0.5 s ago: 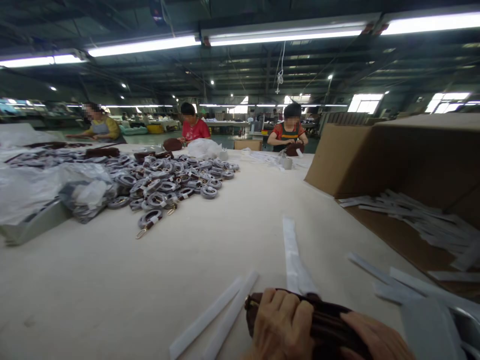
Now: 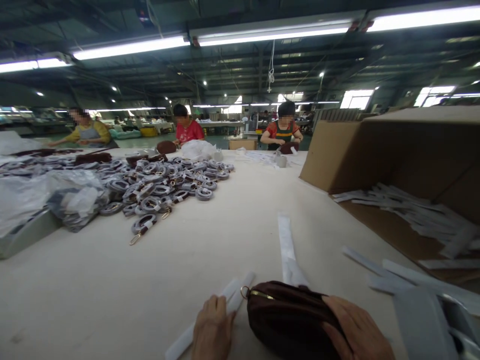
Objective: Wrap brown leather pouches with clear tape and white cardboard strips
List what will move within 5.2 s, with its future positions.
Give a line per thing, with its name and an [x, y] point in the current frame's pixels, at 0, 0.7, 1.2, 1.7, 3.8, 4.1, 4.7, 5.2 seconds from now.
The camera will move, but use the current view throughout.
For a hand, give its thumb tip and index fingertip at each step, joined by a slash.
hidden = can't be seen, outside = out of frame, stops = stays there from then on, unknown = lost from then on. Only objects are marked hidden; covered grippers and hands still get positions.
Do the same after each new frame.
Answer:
brown leather pouch: [293, 320] [329, 340] [325, 339] [309, 324] [297, 286] [295, 274] [298, 265] [296, 274]
narrow white strip: [235, 301] [318, 301] [305, 304] [299, 307] hidden hidden hidden hidden
translucent wrapping band: [296, 275] hidden hidden hidden hidden hidden [289, 237] [291, 231]
left hand: [226, 307]/[230, 306] [307, 300]/[315, 306] [298, 296]/[308, 303] [298, 316]/[300, 309] [293, 261]/[289, 265] stops
right hand: [328, 329]/[324, 303] [375, 334]/[379, 293] [360, 329]/[350, 329] [336, 327]/[325, 299] unknown

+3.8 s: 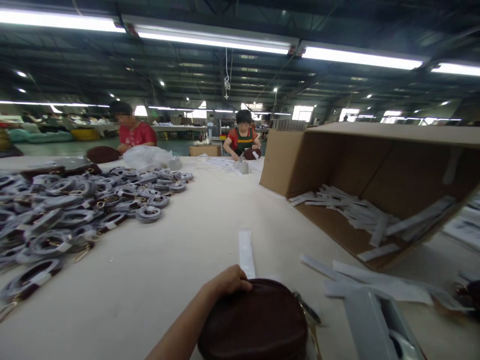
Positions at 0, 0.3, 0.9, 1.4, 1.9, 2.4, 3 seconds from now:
brown leather pouch: [255, 322] [252, 307] [257, 288] [254, 304] [255, 314] [255, 326] [252, 326]
translucent wrapping band: hidden hidden [249, 264] [248, 262] [249, 269] [250, 319] [253, 313]

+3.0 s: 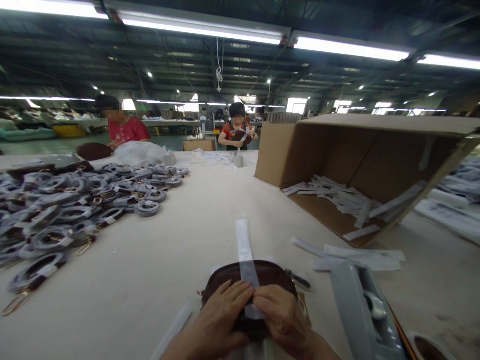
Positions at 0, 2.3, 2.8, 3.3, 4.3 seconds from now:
translucent wrapping band: [251, 285] [253, 287] [248, 283] [250, 294] [253, 318]
left hand: [241, 334]/[254, 290] [253, 334]/[255, 320] unknown
right hand: [261, 306]/[250, 308] [264, 337]/[255, 325] [259, 336]/[255, 328] outside/[425, 351] outside

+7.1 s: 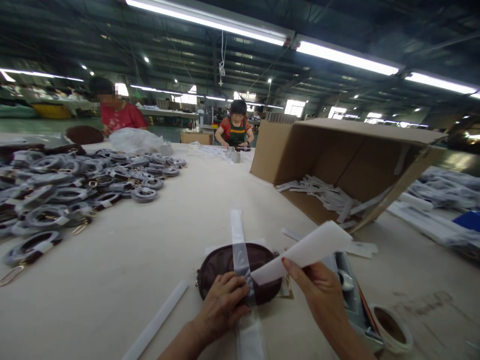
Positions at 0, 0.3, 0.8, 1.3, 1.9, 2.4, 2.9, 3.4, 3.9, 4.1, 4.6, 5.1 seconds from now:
wide white strip: [304, 253] [289, 327] [260, 301] [246, 303] [244, 311] stops
left hand: [248, 307]/[250, 291] [238, 299]/[251, 288] [234, 293]/[252, 282] [244, 301]/[251, 286] [241, 302]/[251, 289] [243, 307]/[251, 296] [242, 307]/[250, 297] [242, 310]/[250, 297] [243, 309]/[250, 297] [243, 308]/[250, 296] [245, 299]/[251, 295] [245, 304]/[252, 298]
right hand: [286, 263]/[285, 257] [289, 321]/[285, 326] [253, 302]/[255, 305] [253, 313]/[254, 318] [266, 296]/[255, 288] [268, 316]/[259, 305] [257, 333]/[255, 343] [261, 334]/[252, 327] [269, 323]/[253, 326] [266, 314]/[251, 314] [266, 315]/[252, 315] [265, 335]/[252, 339]

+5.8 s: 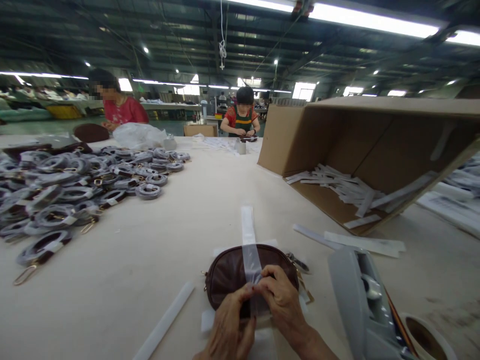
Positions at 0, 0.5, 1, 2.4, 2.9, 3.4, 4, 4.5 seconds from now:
left hand: [247, 318]/[251, 293] [257, 315]/[261, 298] [258, 313]/[262, 296] unknown
right hand: [258, 284]/[259, 291] [260, 279]/[262, 286] [260, 272]/[267, 274] unknown

